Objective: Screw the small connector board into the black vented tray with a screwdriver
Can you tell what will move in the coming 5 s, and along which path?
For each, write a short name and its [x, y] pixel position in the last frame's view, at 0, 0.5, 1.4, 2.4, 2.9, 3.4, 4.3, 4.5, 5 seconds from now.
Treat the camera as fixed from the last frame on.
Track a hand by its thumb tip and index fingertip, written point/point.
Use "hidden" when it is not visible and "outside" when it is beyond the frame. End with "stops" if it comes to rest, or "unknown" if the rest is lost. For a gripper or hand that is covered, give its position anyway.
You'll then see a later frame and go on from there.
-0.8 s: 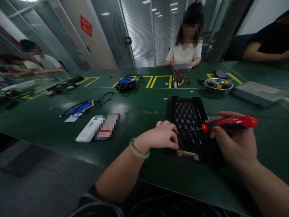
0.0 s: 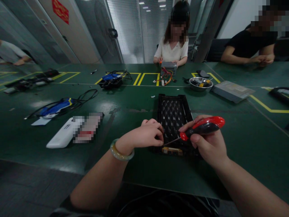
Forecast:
red and black screwdriver: [197, 128] [192, 125] [194, 129] [190, 128] [166, 117] [166, 122] [167, 119] stops
right hand: [188, 134]/[195, 122] [185, 134]/[191, 117] [183, 140]/[189, 121] [184, 138]/[184, 116] [160, 125]/[162, 117] [158, 135]/[164, 119] [159, 130]/[164, 113] stops

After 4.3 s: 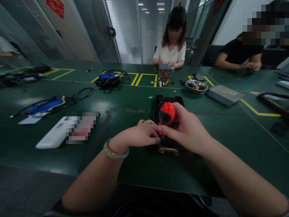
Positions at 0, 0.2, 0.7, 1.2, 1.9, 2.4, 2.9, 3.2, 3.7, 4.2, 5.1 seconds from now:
red and black screwdriver: [165, 119] [166, 119] [165, 119] [166, 118] [170, 120] [174, 123] [172, 123] [172, 123] [170, 121] [191, 105] [184, 110]
left hand: [160, 140]/[157, 142] [160, 140]/[157, 142] [160, 142]/[158, 142] [160, 141]/[159, 142] [161, 141]/[161, 139] [161, 141]/[161, 139] [161, 141]/[161, 139] [160, 140]/[160, 139] [161, 141]/[160, 141] [161, 142]/[158, 147] [167, 141]/[166, 143]
right hand: [157, 130]/[162, 114] [157, 129]/[162, 113] [156, 129]/[163, 114] [158, 127]/[163, 117] [160, 129]/[164, 120] [164, 130]/[164, 121] [163, 131]/[163, 123] [160, 134]/[162, 124] [162, 131]/[160, 117] [177, 108]/[183, 99] [176, 109]/[182, 106]

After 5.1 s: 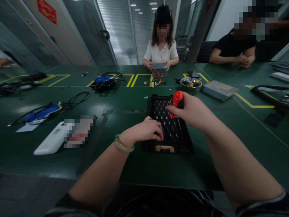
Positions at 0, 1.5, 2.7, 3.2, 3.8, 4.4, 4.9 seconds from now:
red and black screwdriver: [175, 107] [175, 107] [175, 107] [177, 104] [187, 96] [198, 93] [201, 92]
left hand: [162, 139]/[162, 141] [163, 131]/[168, 131] [174, 145]/[178, 143] [169, 137]/[175, 136] [181, 147]/[178, 148] [183, 139]/[184, 143] [185, 143]/[183, 144]
right hand: [168, 107]/[174, 104] [169, 108]/[173, 104] [170, 107]/[175, 104] [172, 104]/[176, 101] [182, 99]/[184, 94] [192, 96]/[195, 90] [195, 95]/[197, 89]

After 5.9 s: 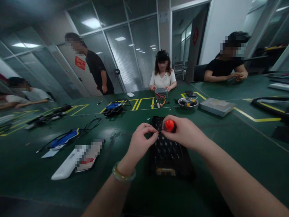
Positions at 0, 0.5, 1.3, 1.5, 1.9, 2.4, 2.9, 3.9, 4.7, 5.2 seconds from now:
red and black screwdriver: [169, 126] [163, 135] [163, 142] [163, 144] [163, 144] [164, 146] [164, 147] [169, 131] [167, 133] [169, 129]
left hand: [157, 134]/[157, 134] [153, 139]/[154, 138] [158, 143]/[158, 141] [158, 144]/[158, 142] [158, 145]/[158, 144] [159, 148]/[161, 146] [159, 150]/[160, 146] [164, 156]/[164, 153] [172, 167]/[174, 165] [171, 167]/[173, 166]
right hand: [165, 132]/[165, 127] [161, 140]/[157, 136] [162, 144]/[159, 141] [162, 145]/[159, 142] [164, 145]/[160, 144] [166, 148]/[163, 146] [164, 149]/[162, 147] [162, 137]/[164, 134] [162, 139]/[164, 136] [164, 134]/[166, 132]

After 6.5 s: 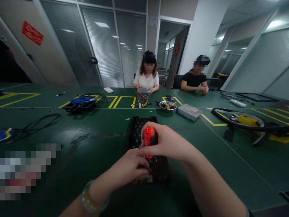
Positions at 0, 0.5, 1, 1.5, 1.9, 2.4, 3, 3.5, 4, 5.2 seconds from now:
red and black screwdriver: [149, 142] [152, 143] [151, 141] [150, 140] [150, 141] [150, 141] [152, 137] [156, 131] [182, 128] [173, 138]
left hand: [148, 172]/[150, 171] [148, 174]/[150, 171] [148, 174]/[151, 172] [148, 174]/[150, 173] [149, 173]/[150, 172] [148, 174]/[151, 172] [148, 173]/[150, 171] [148, 174]/[151, 172] [148, 167]/[150, 166] [144, 165]/[145, 165]
right hand: [140, 155]/[145, 141] [152, 152]/[147, 143] [144, 151]/[150, 138] [143, 149]/[149, 136] [151, 150]/[150, 141] [145, 150]/[148, 136] [145, 145]/[150, 135] [149, 129]/[157, 124] [184, 118]/[185, 121] [173, 129]/[176, 131]

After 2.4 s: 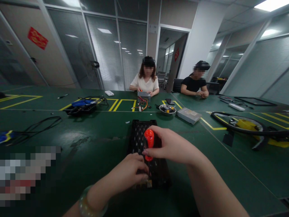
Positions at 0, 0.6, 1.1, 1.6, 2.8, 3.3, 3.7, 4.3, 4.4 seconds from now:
red and black screwdriver: [149, 145] [152, 142] [156, 135] [181, 133] [173, 142] [172, 142] [168, 142] [159, 158] [159, 158]
left hand: [148, 179]/[150, 177] [147, 178]/[149, 176] [147, 179]/[151, 177] [147, 171]/[150, 171] [143, 169]/[144, 169] [144, 171]/[147, 172] [144, 164]/[146, 164] [149, 162]/[147, 160] [149, 162]/[146, 160]
right hand: [145, 154]/[148, 141] [145, 149]/[150, 139] [149, 134]/[157, 128] [183, 123]/[184, 125] [172, 133]/[175, 135] [171, 134]/[175, 135] [163, 143]/[168, 139] [153, 161]/[150, 157] [153, 162]/[149, 158]

